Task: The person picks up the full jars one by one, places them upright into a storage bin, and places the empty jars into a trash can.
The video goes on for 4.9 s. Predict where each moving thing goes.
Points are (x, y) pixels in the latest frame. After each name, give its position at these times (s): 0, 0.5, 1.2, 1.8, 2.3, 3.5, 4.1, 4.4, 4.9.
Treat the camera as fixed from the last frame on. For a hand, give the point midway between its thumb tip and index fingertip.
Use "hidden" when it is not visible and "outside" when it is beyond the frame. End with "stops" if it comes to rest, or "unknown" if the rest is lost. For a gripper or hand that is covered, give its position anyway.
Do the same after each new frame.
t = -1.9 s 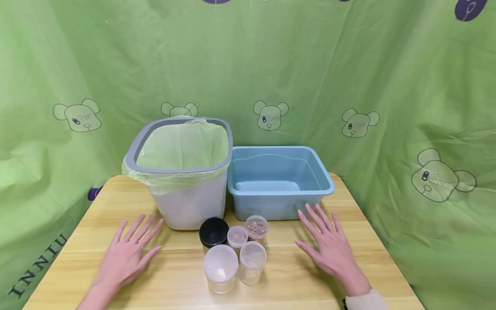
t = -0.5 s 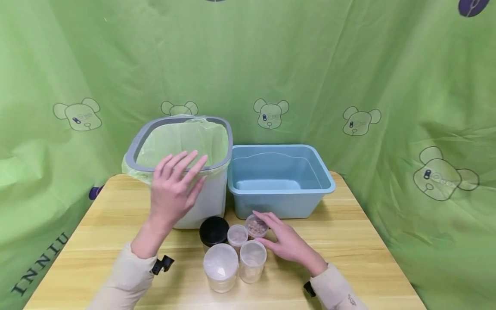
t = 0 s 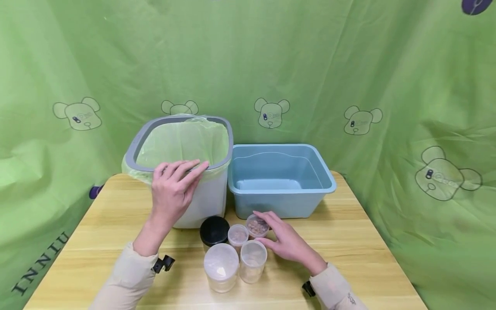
clear jar of mixed brown food: (257, 229) (260, 223) (270, 198) (270, 166) (267, 157) (263, 173) (261, 178) stops
right hand: (267, 224) (270, 215) (286, 187) (284, 152) (282, 144) (274, 165) (273, 171) (273, 175) (273, 176)

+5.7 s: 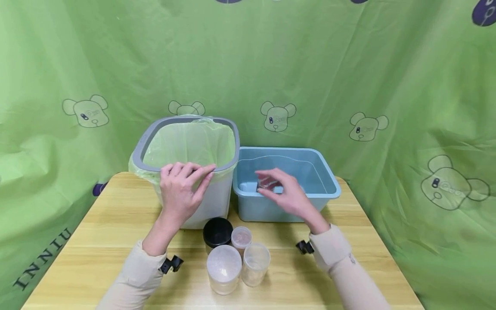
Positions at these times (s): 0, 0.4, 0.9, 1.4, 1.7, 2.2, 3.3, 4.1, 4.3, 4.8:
slim clear jar of brown nuts: (241, 240) (241, 240) (241, 240) (241, 239) (242, 235) (249, 218) (293, 163) (296, 172) (292, 175) (289, 180)
right hand: (268, 182) (253, 222) (247, 235) (247, 233) (251, 228) (261, 204) (310, 148) (311, 158) (307, 162) (301, 169)

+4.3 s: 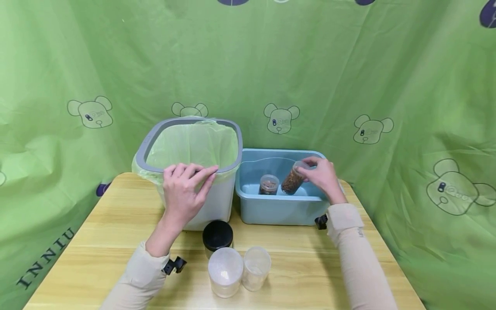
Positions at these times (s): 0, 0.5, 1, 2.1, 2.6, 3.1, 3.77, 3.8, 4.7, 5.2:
slim clear jar of brown nuts: (295, 177) (291, 182) (290, 185) stops
narrow empty clear jar: (256, 269) (256, 269) (256, 269) (256, 269) (256, 269) (256, 269) (256, 269) (256, 269) (257, 270) (264, 237)
left hand: (230, 172) (229, 171) (229, 171) (230, 172) (230, 171) (230, 172) (188, 156) (185, 155) (176, 162) (177, 162)
right hand: (310, 164) (304, 172) (301, 177) (296, 183) (298, 177) (296, 177) (282, 209) (281, 212) (267, 262) (278, 225)

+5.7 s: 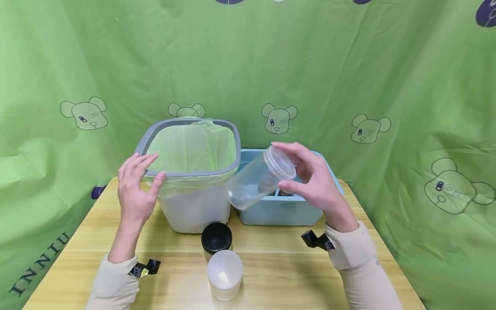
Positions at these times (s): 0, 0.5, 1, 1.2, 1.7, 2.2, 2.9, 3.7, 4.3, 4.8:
narrow empty clear jar: (260, 178) (231, 136) (208, 146) (209, 151) (211, 154) (212, 156) hidden hidden hidden hidden
right hand: (285, 165) (259, 126) (227, 138) (224, 142) (222, 147) (222, 147) (223, 148) (233, 160) (240, 234) (239, 269)

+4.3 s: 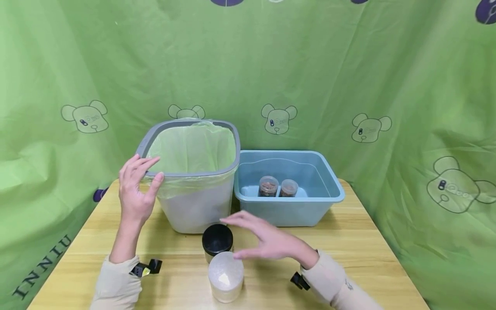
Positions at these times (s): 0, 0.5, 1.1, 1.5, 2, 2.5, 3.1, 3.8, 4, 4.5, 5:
wide empty clear jar: (226, 276) (226, 279) (229, 275) (243, 260) (242, 256) (243, 236) (242, 187) (224, 135) (211, 136) (208, 146) (210, 151)
right hand: (240, 235) (239, 271) (240, 267) (254, 253) (253, 248) (259, 223) (269, 174) (254, 128) (239, 129) (226, 139) (225, 144)

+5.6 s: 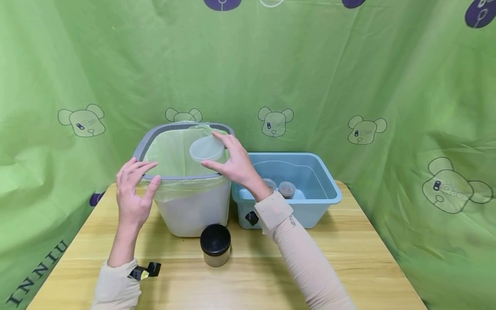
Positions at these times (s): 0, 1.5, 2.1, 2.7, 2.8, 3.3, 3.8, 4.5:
right hand: (220, 148) (226, 146) (236, 202) (226, 236) (226, 239) (226, 243) (224, 243) (226, 234)

